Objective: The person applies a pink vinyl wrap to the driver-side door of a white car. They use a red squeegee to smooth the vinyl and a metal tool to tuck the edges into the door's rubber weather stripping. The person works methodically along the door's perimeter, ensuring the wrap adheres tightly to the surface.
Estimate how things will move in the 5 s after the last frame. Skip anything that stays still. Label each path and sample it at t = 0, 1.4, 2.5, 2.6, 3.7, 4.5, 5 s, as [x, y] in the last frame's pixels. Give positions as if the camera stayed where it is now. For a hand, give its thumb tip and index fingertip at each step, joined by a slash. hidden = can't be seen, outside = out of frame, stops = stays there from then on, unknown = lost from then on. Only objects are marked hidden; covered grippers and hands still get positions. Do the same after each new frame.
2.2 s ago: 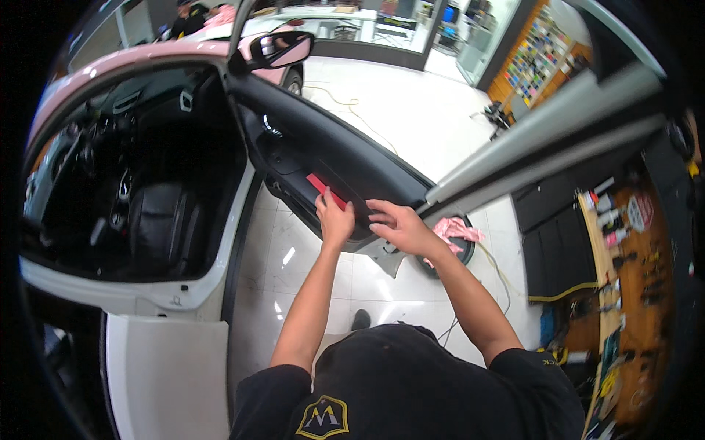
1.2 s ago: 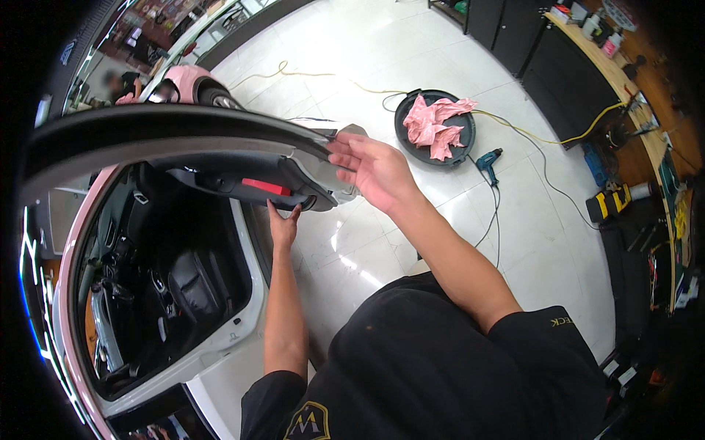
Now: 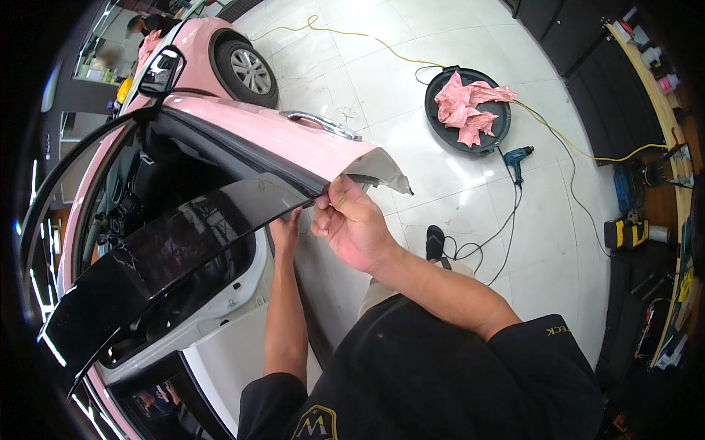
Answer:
pink-wrapped car door: [259, 148] [273, 185] [322, 172] [323, 174] [318, 169] [306, 154] [304, 145]
left hand: [298, 206]/[288, 198] [256, 134]/[254, 117] [248, 160]/[254, 144] [249, 163]/[257, 145] [242, 148]/[250, 149] [249, 155]/[256, 151] [248, 147]/[256, 148]
right hand: [338, 180]/[329, 186] [331, 193]/[319, 183] [320, 200]/[300, 210] [320, 199]/[300, 210] [313, 207]/[295, 212] [305, 208]/[316, 208] [304, 209]/[313, 212]

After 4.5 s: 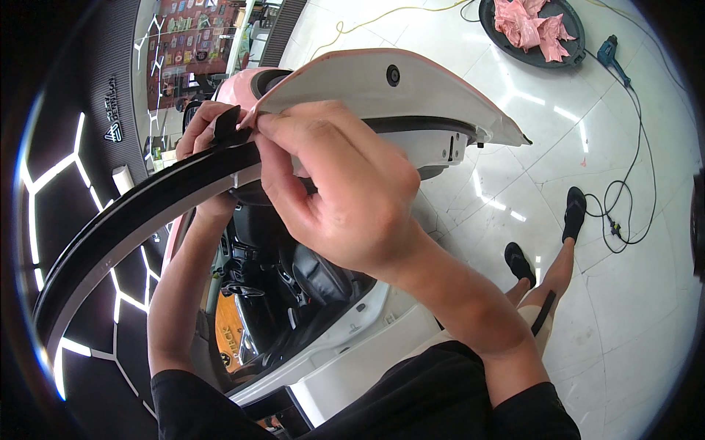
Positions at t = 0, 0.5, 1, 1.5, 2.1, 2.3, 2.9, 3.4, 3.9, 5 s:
pink-wrapped car door: [308, 90] [301, 81] [284, 117] [260, 139] [257, 144] [281, 126] [284, 130] [292, 123] [305, 122] [308, 110]
small pink vinyl strip: [251, 117] [251, 114] [250, 113] [250, 111] [265, 92] [271, 84] [257, 88] [298, 57] [318, 76] [546, 150]
left hand: [214, 122]/[239, 118] [217, 116]/[238, 115] [219, 114]/[239, 111] [218, 115]/[238, 113] [218, 114]/[240, 114] [224, 115]/[243, 115] [220, 115]/[242, 117] [219, 109]/[242, 111] [225, 105]/[245, 108] [224, 111]/[243, 117]
right hand: [278, 142]/[272, 122] [280, 145]/[269, 134] [293, 107]/[303, 99] [278, 135]/[270, 108] [276, 105]/[285, 96] [283, 79]/[293, 59] [272, 83]/[280, 76] [316, 23]/[307, 43] [341, 71]/[340, 53] [545, 161]/[540, 157]

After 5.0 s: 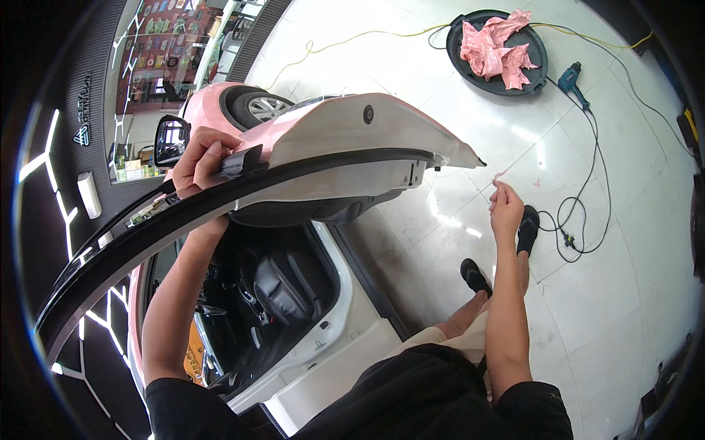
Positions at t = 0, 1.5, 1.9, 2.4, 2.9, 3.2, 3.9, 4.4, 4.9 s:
pink-wrapped car door: [292, 148] [184, 153] [208, 139] [248, 165] [243, 172] [241, 159] [269, 139] [315, 141] [301, 122]
long red squeegee: hidden hidden hidden hidden hidden hidden [347, 193] [321, 212] [194, 209]
left hand: [216, 143]/[231, 149] [217, 179]/[216, 170] [232, 237]/[236, 227] [310, 260]/[311, 251] [298, 253]/[302, 246] [292, 225]/[301, 226] [380, 162]/[392, 189] [462, 177]/[473, 200] [451, 146]/[479, 186]
right hand: [497, 188]/[492, 184] [333, 176]/[296, 164] [348, 88]/[337, 88] [399, 11]/[405, 14] [305, 65]/[315, 67] [205, 147]/[209, 149] [320, 192]/[331, 209] [326, 197]/[333, 204] [194, 187]/[193, 206]

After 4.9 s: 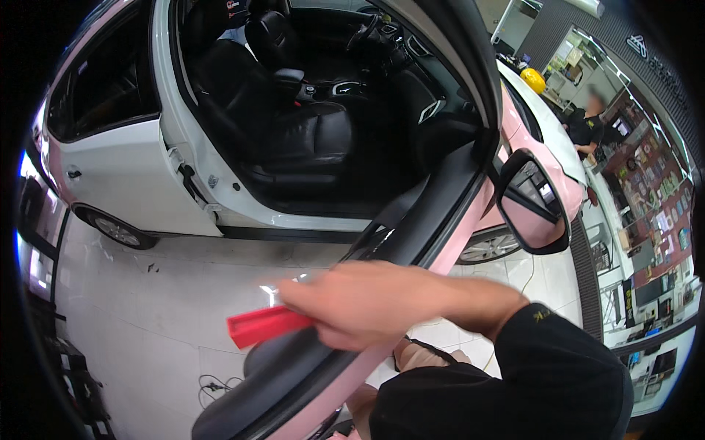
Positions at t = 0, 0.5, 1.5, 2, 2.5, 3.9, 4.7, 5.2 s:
pink-wrapped car door: [380, 354] [355, 278] [350, 294] [353, 315] [351, 317] [346, 293] [347, 285] [339, 293]
long red squeegee: [284, 320] [520, 237] hidden hidden hidden hidden hidden hidden
left hand: outside outside outside [227, 439]/[228, 435] outside/[226, 435] [204, 434]/[214, 431] outside/[217, 437] [179, 436]/[175, 420]
right hand: [320, 332]/[298, 310] [529, 247]/[526, 248] [517, 286]/[517, 287] [488, 396]/[485, 395] [453, 379]/[448, 372] [443, 392]/[438, 392] [444, 371]/[447, 367] [479, 340]/[477, 341]

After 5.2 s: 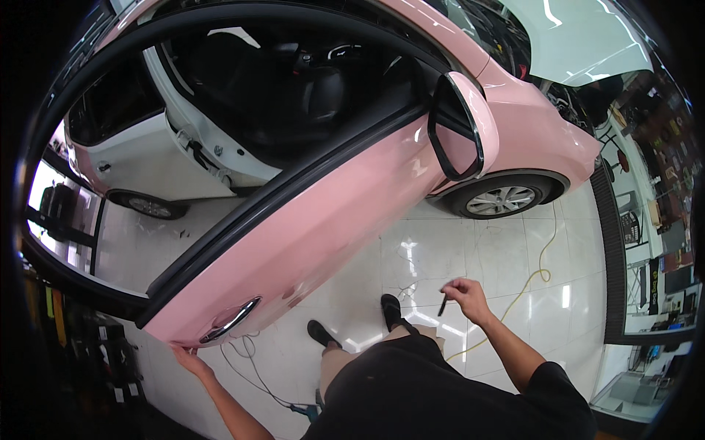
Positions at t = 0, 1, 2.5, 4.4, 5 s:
pink-wrapped car door: [319, 231] [314, 244] [278, 265] stops
slim metal utility knife: [444, 301] [285, 330] [182, 318] [327, 363] [374, 390]
left hand: [171, 344]/[175, 335] [183, 351]/[194, 344] [166, 314]/[187, 323] [311, 376]/[317, 381] [367, 395]/[361, 402]
right hand: [447, 291]/[446, 293] [292, 343]/[285, 332] [207, 351]/[203, 347] [344, 367]/[345, 364] [392, 398]/[391, 392]

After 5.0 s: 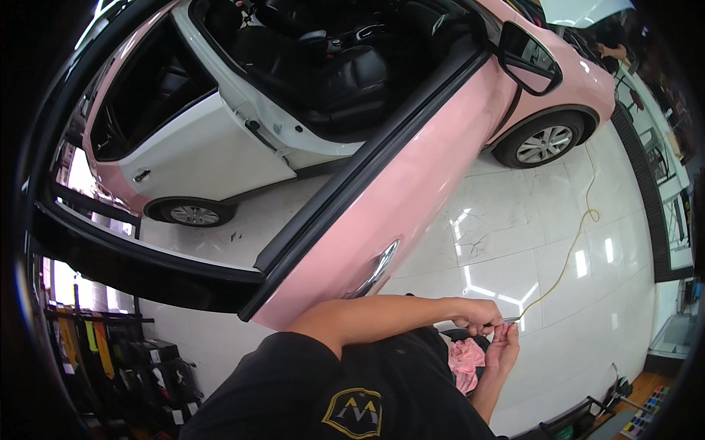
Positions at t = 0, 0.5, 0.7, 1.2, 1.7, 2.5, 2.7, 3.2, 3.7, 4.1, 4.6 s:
pink-wrapped car door: [402, 187] [402, 187] [402, 187] [402, 187] [402, 187] [402, 187] [402, 187] [402, 187] [402, 187] [402, 187] [361, 219]
slim metal utility knife: [501, 321] [490, 271] [477, 253] [472, 246] [452, 244] [438, 248] [436, 242] [435, 243] [444, 258] [446, 212] [341, 217]
left hand: [499, 325]/[495, 335] [498, 267]/[500, 278] [484, 253]/[484, 260] [477, 251]/[480, 251] [456, 252]/[464, 245] [448, 255]/[455, 247] [443, 248]/[450, 241] [442, 244]/[449, 237] [440, 250]/[457, 254] [393, 270]/[391, 252] [248, 293]/[252, 308]
right hand: [516, 328]/[513, 322] [478, 295]/[476, 301] [480, 288]/[475, 290] [491, 277]/[482, 271] [489, 269]/[489, 267] [495, 262]/[490, 262] [492, 259]/[484, 260] [490, 253]/[483, 255] [476, 288]/[469, 271] [457, 230]/[446, 220] [356, 214]/[344, 211]

